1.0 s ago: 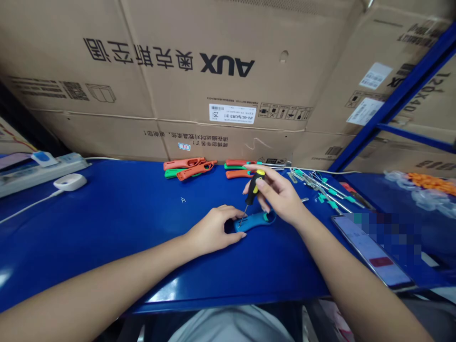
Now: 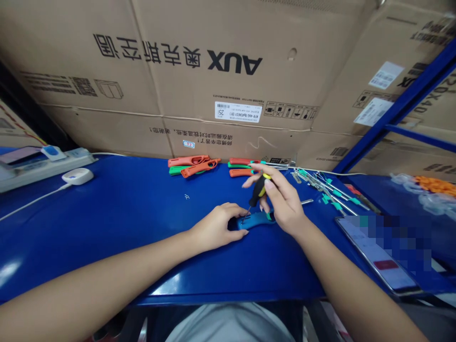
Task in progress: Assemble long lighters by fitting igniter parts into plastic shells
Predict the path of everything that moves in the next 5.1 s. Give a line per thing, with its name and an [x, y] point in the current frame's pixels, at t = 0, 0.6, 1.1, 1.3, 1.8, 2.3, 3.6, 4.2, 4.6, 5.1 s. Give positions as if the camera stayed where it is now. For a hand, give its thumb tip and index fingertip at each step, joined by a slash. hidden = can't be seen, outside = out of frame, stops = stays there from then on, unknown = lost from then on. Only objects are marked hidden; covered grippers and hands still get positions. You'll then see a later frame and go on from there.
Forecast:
right hand: [266, 184]/[252, 172] [265, 181]/[256, 167] [258, 189]/[251, 174] [263, 187]/[249, 172] [257, 187]/[252, 174] [261, 186]/[246, 171] [259, 189]/[244, 171] [259, 190]/[249, 175] [258, 188]/[246, 170] [251, 197]/[243, 180]

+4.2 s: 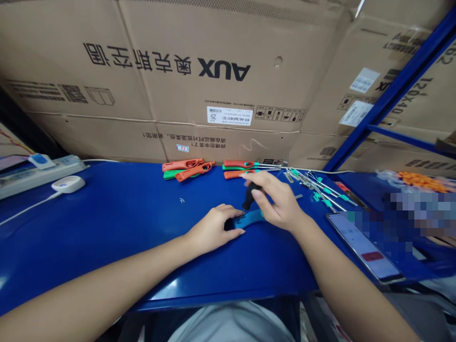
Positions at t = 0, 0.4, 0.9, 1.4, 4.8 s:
blue long lighter: [250, 219] [250, 218] [248, 218] [248, 218] [245, 169]
left hand: [244, 233]/[247, 217] [244, 233]/[247, 218] [244, 232]/[246, 219] [244, 232]/[246, 217] [232, 172]/[231, 171]
right hand: [251, 192]/[240, 177] [250, 190]/[238, 173] [243, 198]/[235, 183] [242, 198]/[238, 180] unknown

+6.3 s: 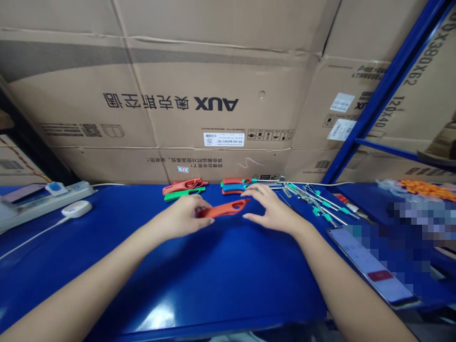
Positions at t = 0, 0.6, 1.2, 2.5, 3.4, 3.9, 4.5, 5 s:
orange lighter shell half: [224, 209] [236, 226] [238, 226] [235, 242] [235, 235] [238, 234] [237, 234] [231, 229]
orange lighter shell half: [224, 206] [233, 221] [235, 222] [229, 224] [227, 218] [228, 215] stops
metal igniter tube with wires: hidden hidden hidden hidden hidden hidden [326, 188] [267, 205]
left hand: [211, 219]/[212, 215] [226, 234]/[231, 217] [226, 232]/[230, 215] [225, 237]/[229, 232] [231, 243]/[242, 233] [229, 242]/[238, 232] [227, 240]/[237, 232] [227, 229]/[229, 217]
right hand: [248, 213]/[245, 199] [246, 231]/[245, 224] [257, 220]/[253, 222] [255, 232]/[251, 231] [246, 227]/[244, 226] unknown

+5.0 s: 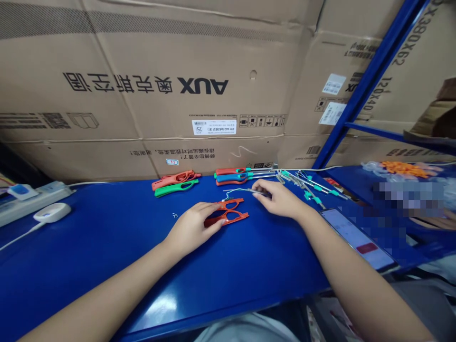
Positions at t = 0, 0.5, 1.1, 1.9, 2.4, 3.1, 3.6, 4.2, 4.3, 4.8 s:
metal igniter tube with wires: [262, 193] [254, 204] [255, 202] [255, 205] [255, 209] stops
left hand: [224, 220]/[225, 208] [218, 217]/[220, 208] [220, 217]/[222, 211] [218, 214]/[222, 213] [226, 210]/[225, 213] [227, 211]/[226, 213] [222, 218]/[226, 219] [219, 218]/[223, 219] stops
right hand: [256, 195]/[254, 195] [246, 207]/[245, 207] [247, 204]/[245, 205] [246, 206]/[246, 211] [238, 216]/[255, 214] [238, 215]/[257, 214] [242, 210]/[250, 214] [250, 212]/[249, 212] stops

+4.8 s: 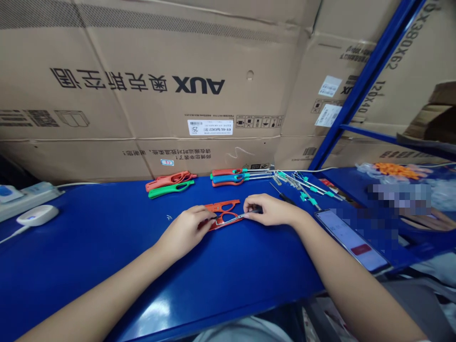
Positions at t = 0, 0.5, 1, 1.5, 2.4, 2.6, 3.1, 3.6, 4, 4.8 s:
right hand: [245, 216]/[247, 216] [246, 217]/[249, 218] [247, 217]/[248, 219] [248, 216]/[247, 218] [247, 216]/[244, 217] [247, 217]/[243, 218] [248, 215]/[243, 217] [249, 216]/[246, 218] [242, 218]/[242, 218] [242, 225]/[246, 223]

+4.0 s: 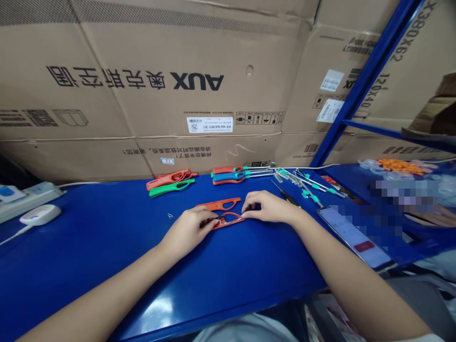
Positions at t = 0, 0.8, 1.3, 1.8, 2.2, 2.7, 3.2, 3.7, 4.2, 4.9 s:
left hand: [217, 220]/[220, 221] [222, 219]/[225, 223] [221, 220]/[224, 225] [217, 223]/[219, 224] [214, 228]/[222, 220] [217, 227]/[220, 224] [221, 230]/[229, 225] [223, 228]/[227, 226] [217, 229]/[228, 219] [219, 232]/[232, 227]
right hand: [243, 216]/[243, 216] [243, 223]/[247, 221] [243, 223]/[247, 222] [243, 221]/[248, 221] [245, 221]/[249, 221] [245, 218]/[246, 217] [232, 218]/[234, 222] [243, 198]/[240, 197] [279, 182]/[281, 179] [282, 180]/[284, 171]

